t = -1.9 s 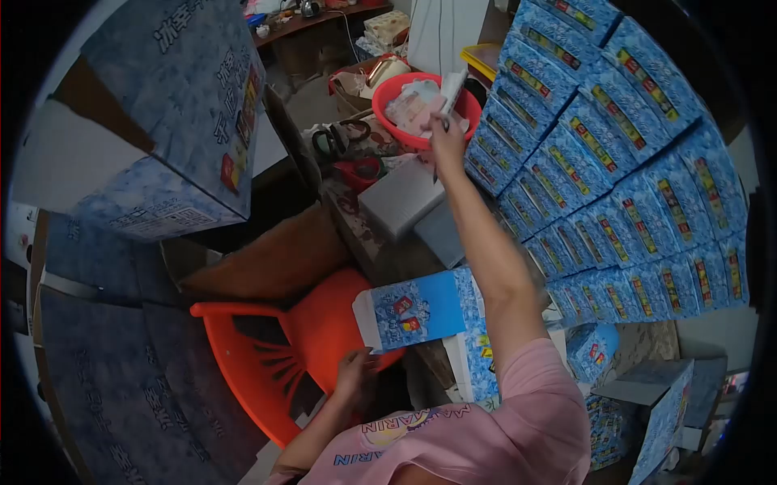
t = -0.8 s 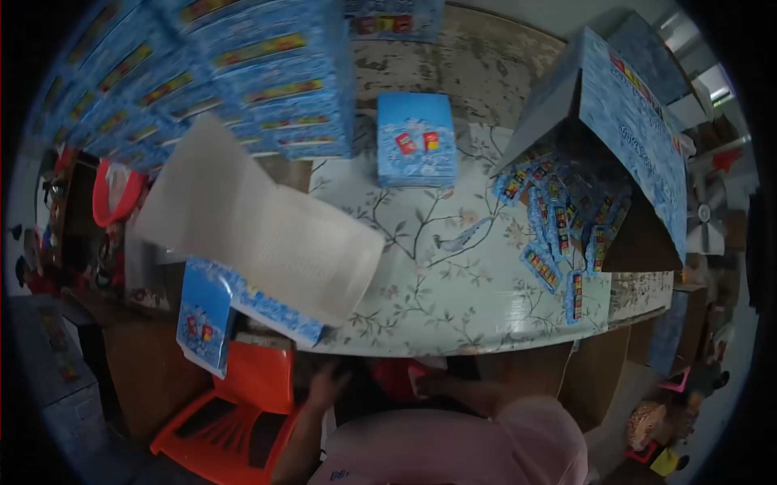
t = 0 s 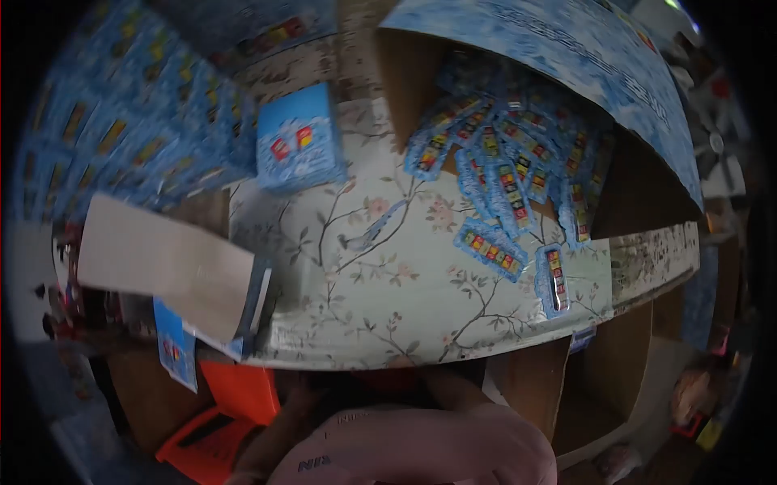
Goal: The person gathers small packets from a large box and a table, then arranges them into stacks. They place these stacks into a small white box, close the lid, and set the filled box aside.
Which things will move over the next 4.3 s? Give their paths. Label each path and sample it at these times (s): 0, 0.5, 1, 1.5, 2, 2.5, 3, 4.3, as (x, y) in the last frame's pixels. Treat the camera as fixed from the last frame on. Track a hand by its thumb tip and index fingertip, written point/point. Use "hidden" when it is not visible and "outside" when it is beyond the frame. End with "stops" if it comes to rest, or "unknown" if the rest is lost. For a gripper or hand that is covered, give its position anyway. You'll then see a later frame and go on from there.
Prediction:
black bag with strap: hidden outside outside (261, 480) outside (280, 455) (254, 470) (254, 470)
left hand: (328, 390)/(313, 368) outside outside outside/(193, 479) (266, 479)/(258, 472) (266, 450)/(261, 439) (262, 399)/(240, 387) (409, 277)/(398, 244)
right hand: (388, 344)/(390, 338) (339, 410)/(334, 403) (367, 413)/(365, 405) (386, 386)/(388, 382) (371, 395)/(371, 389) (347, 391)/(342, 382) (239, 296)/(244, 254) (470, 74)/(469, 60)

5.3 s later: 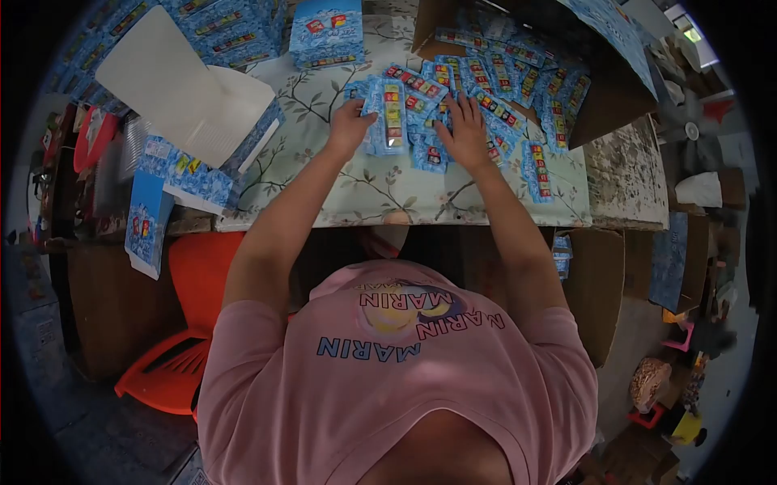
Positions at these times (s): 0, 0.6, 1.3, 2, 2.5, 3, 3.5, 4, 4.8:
first stack of blue packets: (362, 107) (331, 166) (355, 150) (365, 147) (364, 167) (364, 163) (373, 167) (379, 170) (365, 181)
left hand: (371, 112)/(369, 105) (325, 154)/(310, 140) (341, 166)/(343, 151) (342, 152)/(340, 147) (343, 175)/(343, 166) (347, 170)/(344, 156) (353, 170)/(348, 155) (358, 189)/(355, 158) (350, 198)/(337, 157)
right hand: (436, 124)/(451, 97) (438, 127)/(443, 123) (361, 77)/(370, 66) (398, 67)/(404, 52) (390, 118)/(408, 121) (360, 139)/(354, 132) (372, 132)/(369, 127) (387, 75)/(396, 65) (343, 133)/(352, 115)

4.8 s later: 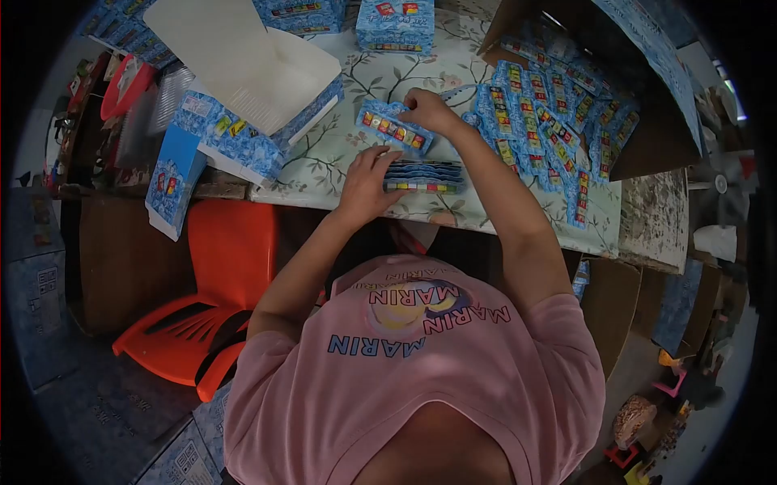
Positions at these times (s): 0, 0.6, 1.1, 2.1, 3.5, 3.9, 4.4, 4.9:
small white box with blue print and open lid: (289, 79) (289, 79) (395, 103) (394, 104) (358, 105) stops
first stack of blue packets: (421, 177) (421, 154) (516, 136) (394, 149) (361, 130) stops
second stack of blue packets: hidden hidden hidden hidden (472, 136) (466, 180) (472, 187) (475, 188)
left hand: (402, 191)/(398, 147) (388, 140)/(361, 87) (374, 164)/(388, 154) (347, 123)/(345, 119) (452, 141)/(446, 117) (446, 181)/(444, 172) (448, 189)/(454, 174) (454, 202)/(468, 164)
right hand: (400, 122)/(411, 106) (435, 178)/(436, 136) (508, 151)/(525, 131) (351, 142)/(373, 126) (503, 126)/(507, 112) (499, 110)/(515, 99) (528, 158)/(523, 158) (489, 121)/(489, 107)

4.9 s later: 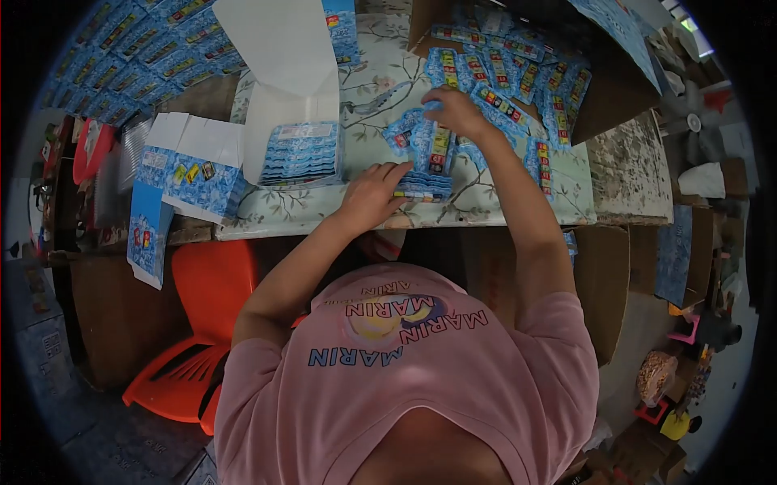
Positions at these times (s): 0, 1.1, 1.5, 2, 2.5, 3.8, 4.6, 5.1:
small white box with blue print and open lid: (293, 129) (293, 129) (293, 129) (293, 129) (293, 129) (295, 147) stops
first stack of blue packets: (300, 154) (300, 154) (300, 154) (300, 154) (300, 154) (316, 182) (309, 182) (305, 182)
second stack of blue packets: (421, 186) (424, 177) (422, 180) (427, 177) (418, 181) (256, 99) (301, 145) (305, 143)
left hand: (403, 203)/(408, 163) (407, 202)/(408, 150) (400, 203)/(403, 161) (406, 197)/(409, 162) (395, 202)/(393, 158) (316, 163)/(299, 178) (310, 179)/(298, 171) (379, 217)/(388, 197)
right hand: (426, 115)/(424, 100) (450, 147)/(444, 140) (418, 119)/(423, 105) (447, 104)/(464, 100) (446, 168)/(445, 150) (279, 128)/(288, 80) (268, 141)/(292, 132) (483, 107)/(497, 94)

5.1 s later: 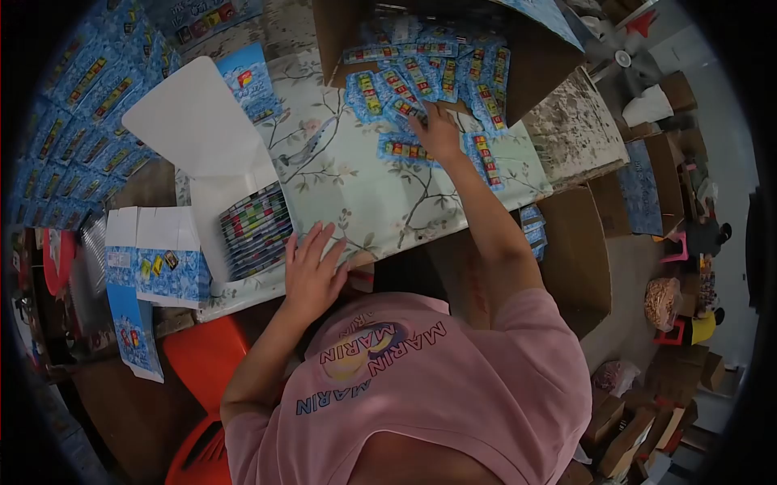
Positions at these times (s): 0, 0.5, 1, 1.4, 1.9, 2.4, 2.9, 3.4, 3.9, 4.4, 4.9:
third stack of blue packets: hidden hidden hidden hidden (352, 188) (348, 245) (384, 213) (371, 214) (373, 212) (368, 206) (368, 207)
left hand: (341, 263)/(342, 244) (381, 235)/(386, 204) (393, 176)/(374, 150) (371, 183)/(352, 159) (347, 175)/(337, 169) (344, 260)/(338, 258) (363, 224)/(360, 217) (364, 236)/(357, 214) (361, 233)/(352, 214) (363, 233)/(349, 196) (363, 233)/(350, 205)
right hand: (411, 121)/(421, 104) (426, 49)/(440, 31) (403, 118)/(415, 94) (428, 127)/(433, 108) (442, 158)/(438, 159) (387, 179)/(398, 165) (359, 181)/(362, 174) (369, 140)/(359, 120) (361, 147)/(372, 125) (322, 146)/(322, 136) (359, 169)/(366, 145)

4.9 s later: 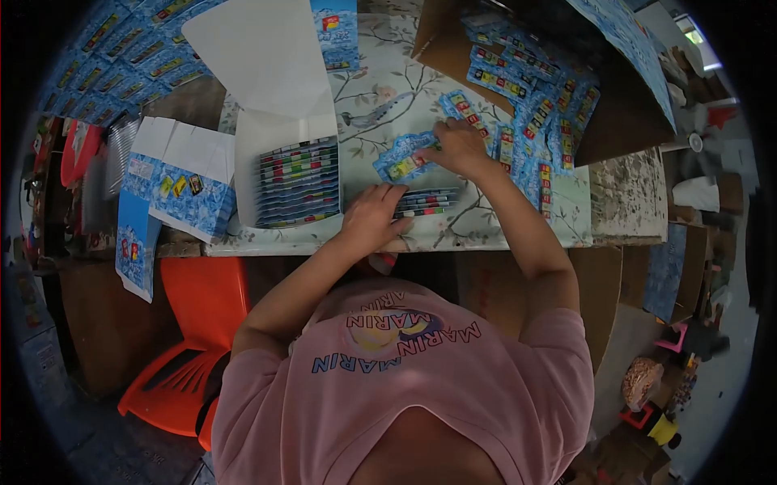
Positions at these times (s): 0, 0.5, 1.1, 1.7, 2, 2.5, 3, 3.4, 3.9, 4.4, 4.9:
small white box with blue print and open lid: (289, 166) (289, 166) (296, 158) (307, 157) (350, 156) stops
second stack of blue packets: (299, 162) (299, 162) (310, 161) (357, 165) stops
third stack of blue packets: (425, 201) (416, 208) (238, 119) (312, 151) (312, 151) (312, 151) (312, 151) (361, 123) (366, 116) (365, 121) (362, 126)
single blue packet: (466, 115) (466, 115) (466, 115) (466, 115) (466, 115) (460, 112) (462, 127) (459, 143) (451, 142) (450, 146) (447, 150)
left hand: (406, 222)/(403, 190) (403, 219)/(392, 168) (292, 166)/(282, 151) (257, 177)/(250, 164) (290, 172)/(290, 154) (262, 451)/(318, 433) outside (375, 157)/(355, 136) (372, 125)/(344, 126) (370, 140)/(354, 105) (340, 129)/(326, 101)
right hand: (422, 155)/(436, 133) (426, 207)/(430, 192) (298, 128)/(303, 85) (353, 145)/(367, 153) (398, 134)/(412, 144) (460, 114)/(478, 100) (464, 120)/(468, 109) (481, 149)/(487, 146) (469, 151)/(471, 145) (471, 149)/(472, 145) (458, 132)/(464, 122)

